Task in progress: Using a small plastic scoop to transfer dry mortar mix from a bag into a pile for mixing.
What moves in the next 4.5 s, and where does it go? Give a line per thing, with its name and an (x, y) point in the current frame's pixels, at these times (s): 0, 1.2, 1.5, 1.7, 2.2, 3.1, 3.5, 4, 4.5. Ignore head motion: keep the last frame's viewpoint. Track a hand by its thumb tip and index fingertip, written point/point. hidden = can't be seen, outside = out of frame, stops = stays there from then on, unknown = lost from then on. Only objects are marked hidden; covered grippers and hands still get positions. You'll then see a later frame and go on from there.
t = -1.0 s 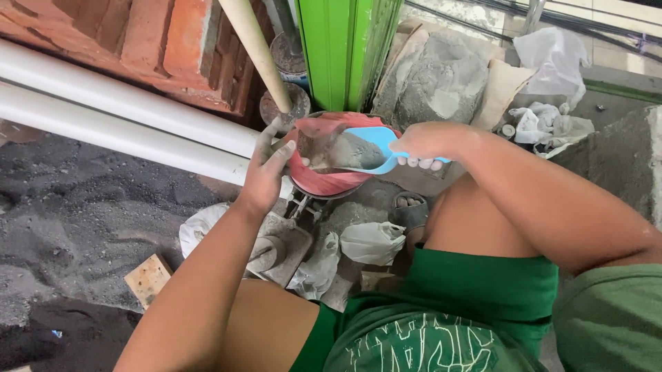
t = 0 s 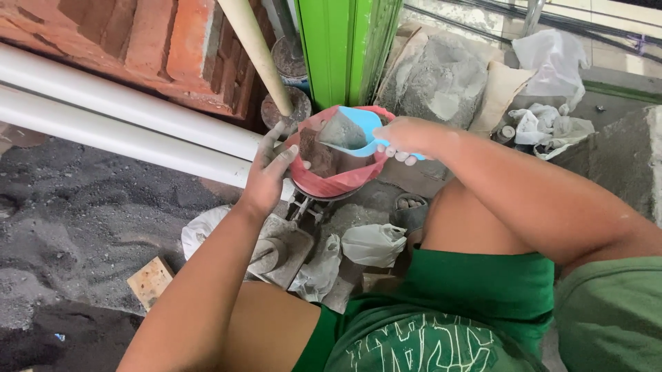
blue plastic scoop: (357, 133) (365, 145) (368, 145) (366, 147) (367, 146) (371, 140) (368, 125) (370, 136) (345, 158)
left hand: (292, 148)/(281, 124) (290, 152)/(278, 127) (292, 151)/(279, 128) (292, 151)/(280, 127) (298, 151)/(286, 126) (299, 155)/(284, 130) (276, 154)/(267, 150) (247, 221)/(235, 222) (246, 222)/(229, 227)
right hand: (372, 135)/(384, 151) (386, 145)/(399, 156) (391, 145)/(405, 155) (390, 148)/(406, 157) (400, 131)/(416, 151) (396, 119)/(421, 134) (405, 125)/(428, 128) (404, 130)/(433, 138) (364, 152)/(385, 162)

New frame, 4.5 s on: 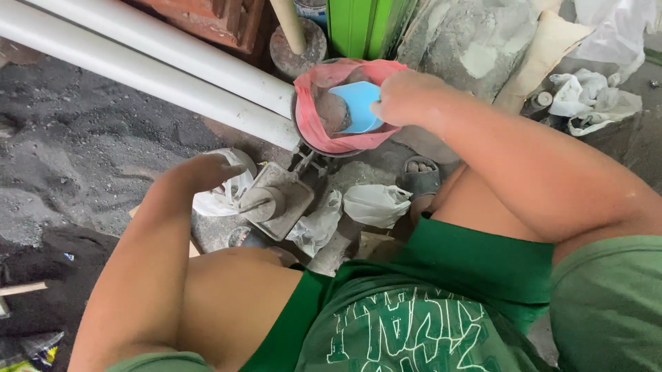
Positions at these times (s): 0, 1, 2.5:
blue plastic scoop: (358, 107) (442, 59) (453, 25)
left hand: (246, 168)/(228, 171) (240, 170)/(222, 174) (231, 170)/(214, 177)
right hand: (380, 103)/(402, 118) (495, 65)/(522, 54) (508, 41)/(547, 74)

